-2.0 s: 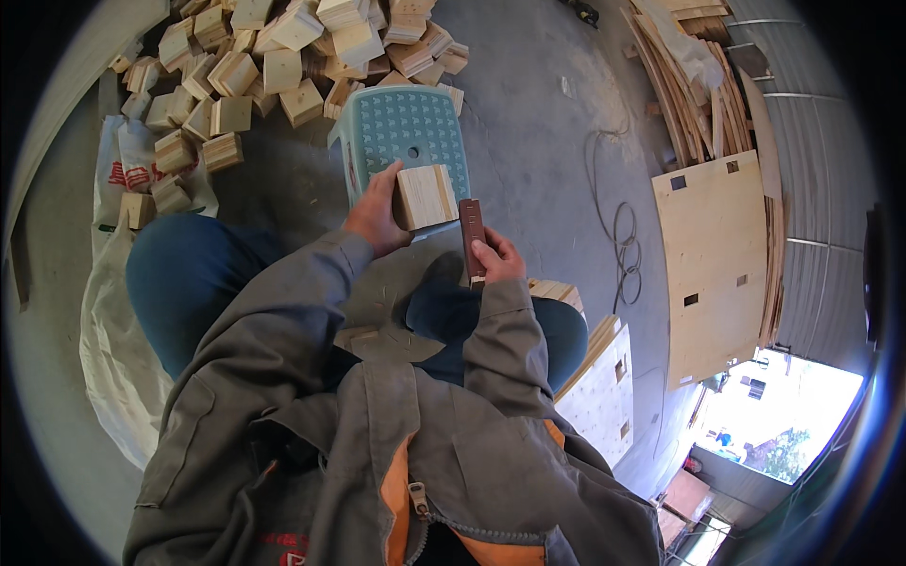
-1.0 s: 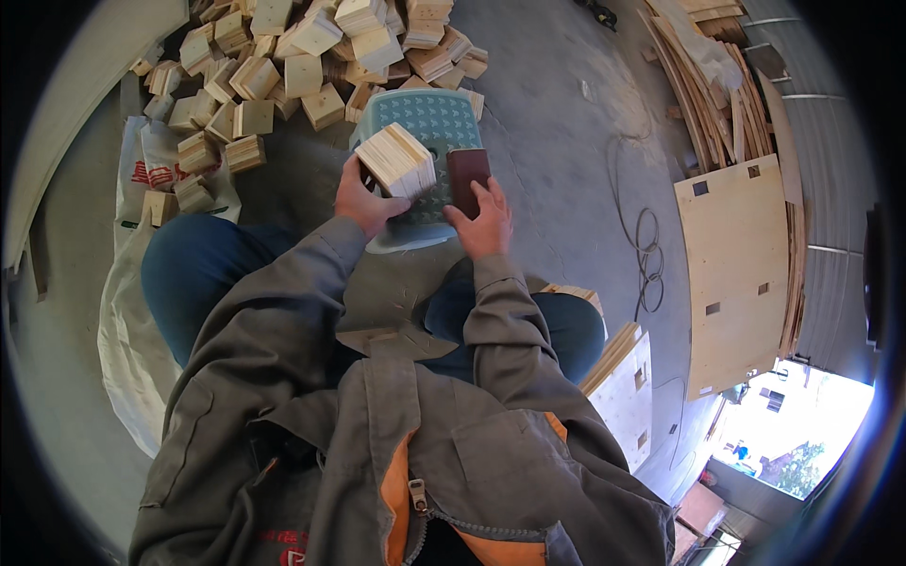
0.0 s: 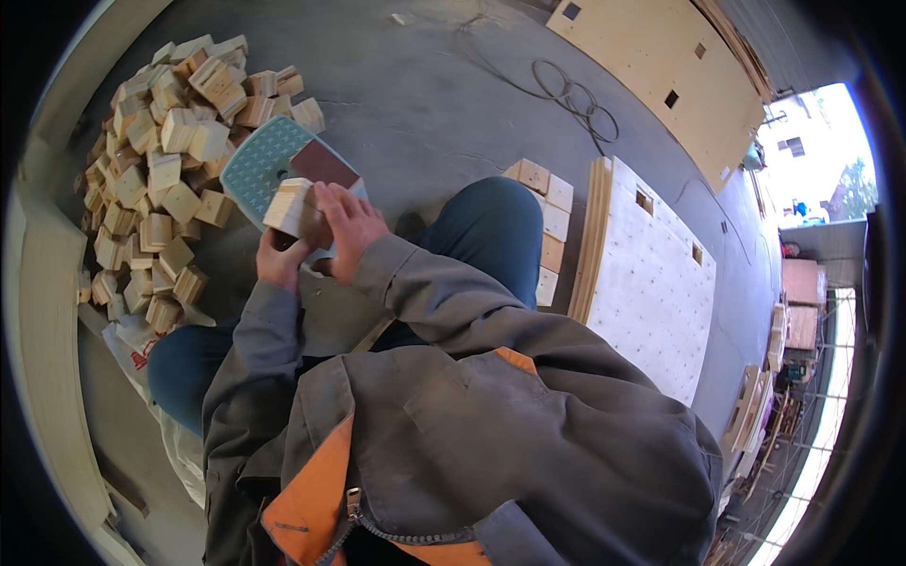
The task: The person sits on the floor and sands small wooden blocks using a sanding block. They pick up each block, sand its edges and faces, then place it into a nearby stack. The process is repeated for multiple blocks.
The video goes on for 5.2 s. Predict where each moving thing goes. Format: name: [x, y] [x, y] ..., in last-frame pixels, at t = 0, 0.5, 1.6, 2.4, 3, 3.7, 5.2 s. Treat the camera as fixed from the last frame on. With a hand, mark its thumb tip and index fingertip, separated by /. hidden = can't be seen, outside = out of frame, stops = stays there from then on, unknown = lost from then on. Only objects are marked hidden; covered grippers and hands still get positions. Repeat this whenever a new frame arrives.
pale plywood block: [294, 209] [353, 165] [512, 350] [444, 319] [451, 316] [461, 310] hidden
left hand: [309, 236]/[298, 209] [303, 227]/[291, 203] [304, 263]/[292, 245] [291, 300]/[280, 288] [284, 311]/[281, 291] [308, 301]/[301, 286] [332, 252]/[314, 240]
right hand: [321, 265]/[323, 184] [362, 200]/[404, 136] [509, 360]/[504, 361] [440, 326]/[443, 321] [440, 324]/[440, 323] [442, 343]/[442, 338] [340, 170]/[347, 114]

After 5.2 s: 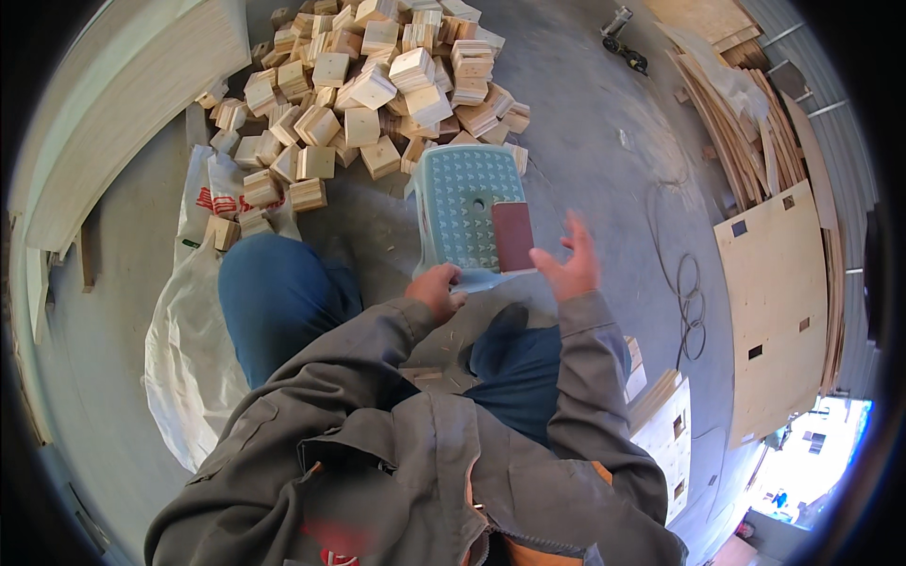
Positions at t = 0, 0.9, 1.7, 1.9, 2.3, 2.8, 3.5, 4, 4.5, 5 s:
reddish-brown sanding block: [512, 235] [511, 236] [511, 237] [511, 237] [509, 235] [522, 231] [531, 236] [525, 234] [491, 228] [492, 229]
darker plywood block with hole: [415, 153] [415, 153] [424, 157] [422, 152] [384, 149] [422, 196] [463, 226] [458, 224] stops
left hand: [462, 296]/[455, 272] [415, 162]/[386, 151] [424, 170]/[407, 148] [422, 167]/[405, 140] [384, 172]/[370, 139] [422, 212]/[393, 171] [449, 224]/[437, 206] [443, 228]/[436, 202] [441, 228]/[435, 202] [443, 216]/[432, 201]
right hand: [535, 252]/[571, 213] [496, 260]/[524, 224] [503, 262]/[522, 225] [502, 264]/[523, 224] [497, 265]/[526, 223] [510, 249]/[545, 219] [514, 252]/[549, 226] [507, 252]/[543, 221] [477, 260]/[508, 220] [478, 259]/[508, 219]

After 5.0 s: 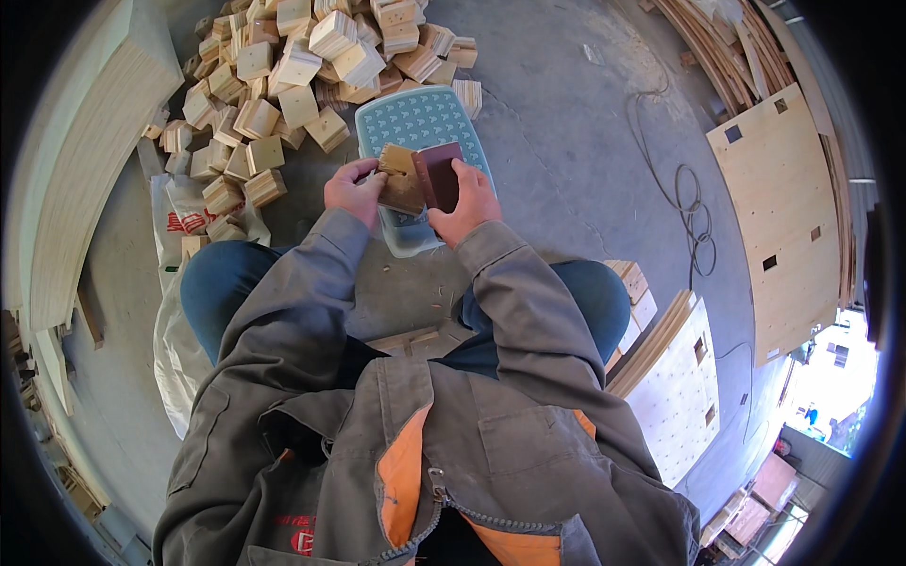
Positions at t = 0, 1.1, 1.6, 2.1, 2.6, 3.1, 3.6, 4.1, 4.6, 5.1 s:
reddish-brown sanding block: [440, 175] [438, 175] [440, 175] [471, 173] [441, 196] [436, 184] [447, 205] [440, 137] [469, 224] [452, 148]
darker plywood block with hole: [402, 180] [399, 178] [400, 177] [405, 177] [410, 183] [402, 191] [417, 182] stops
left hand: [386, 175]/[374, 162] [384, 166]/[374, 166] [383, 163]/[370, 156] [389, 181]/[364, 128] [410, 208]/[402, 144] [400, 219]/[401, 158] [410, 215]/[407, 154] stops
right hand: [432, 211]/[456, 161] [433, 210]/[457, 160] [433, 209]/[458, 158] [453, 192]/[491, 152] [427, 221]/[462, 175] [423, 211]/[444, 165] [439, 232]/[456, 182] [435, 150]/[455, 117] [462, 234]/[478, 198] [447, 147]/[450, 128]

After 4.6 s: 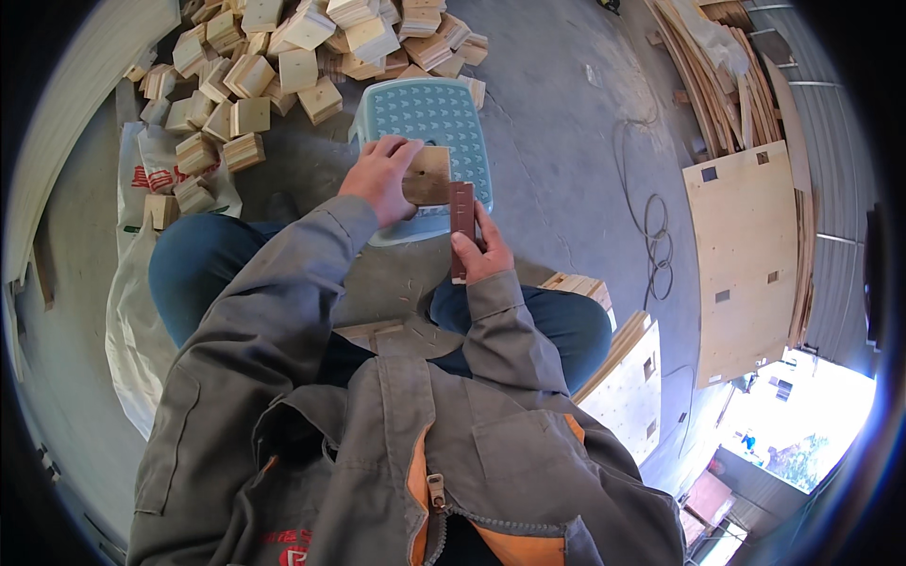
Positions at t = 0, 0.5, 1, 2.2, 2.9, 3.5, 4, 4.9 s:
reddish-brown sanding block: [463, 226] [457, 146] [477, 241] [475, 225] [472, 219] [473, 216] [477, 225] [454, 131]
darker plywood block with hole: [425, 175] [428, 174] [427, 171] [394, 141] [418, 157] [423, 175] stops
left hand: [407, 203]/[421, 146] [408, 205]/[418, 143] [409, 199]/[418, 139] [381, 130]/[367, 125] [402, 152]/[389, 144] [417, 186]/[384, 150] [413, 214]/[399, 131] [429, 213]/[409, 146]
right hand: [456, 235]/[475, 201] [454, 145]/[458, 125] [478, 241]/[484, 218] [474, 227]/[486, 212] [471, 224]/[485, 209] [471, 222]/[487, 207] [465, 236]/[494, 208] [444, 156]/[455, 118]

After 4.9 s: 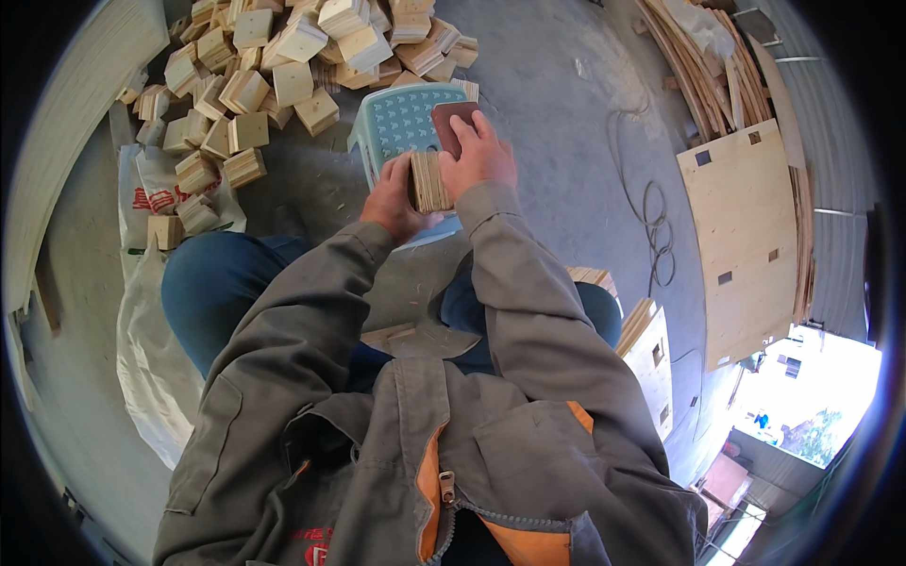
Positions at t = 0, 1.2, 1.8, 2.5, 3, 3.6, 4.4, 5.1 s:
reddish-brown sanding block: [456, 134] [471, 194] [475, 137] [456, 190] [448, 180] [435, 134] [448, 184] [459, 228]
darker plywood block with hole: [430, 181] [439, 183] [446, 183] [431, 183] [430, 182] [427, 183] [430, 181] [449, 177]
right hand: [447, 160]/[455, 122] [454, 224]/[468, 180] [465, 152]/[482, 120] [447, 220]/[453, 178] [436, 209]/[442, 167] [424, 157]/[434, 118] [435, 212]/[442, 168] [445, 259]/[452, 216]

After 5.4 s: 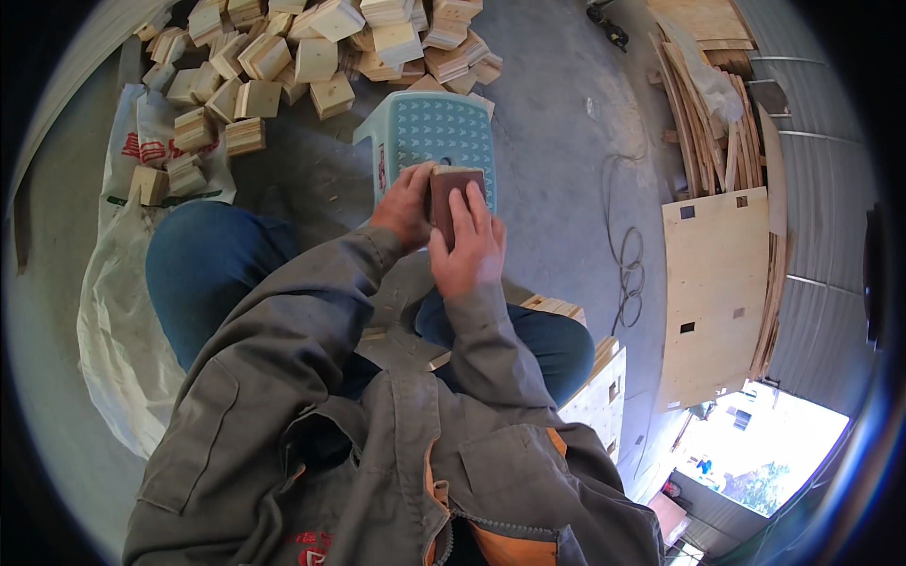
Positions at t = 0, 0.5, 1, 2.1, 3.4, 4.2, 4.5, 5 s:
reddish-brown sanding block: [457, 205] [460, 182] [460, 203] [501, 229] [493, 235] [495, 218] [529, 212] [485, 190]
left hand: [445, 216]/[434, 162] [444, 217]/[432, 161] [445, 217]/[433, 161] [434, 192]/[422, 157] [428, 218]/[418, 142] [435, 222]/[429, 160] stops
right hand: [440, 234]/[456, 191] [438, 212]/[454, 170] [443, 231]/[459, 190] [491, 243]/[511, 216] [481, 252]/[503, 223] [468, 242]/[486, 211] [498, 231]/[527, 203] [465, 216]/[481, 180]

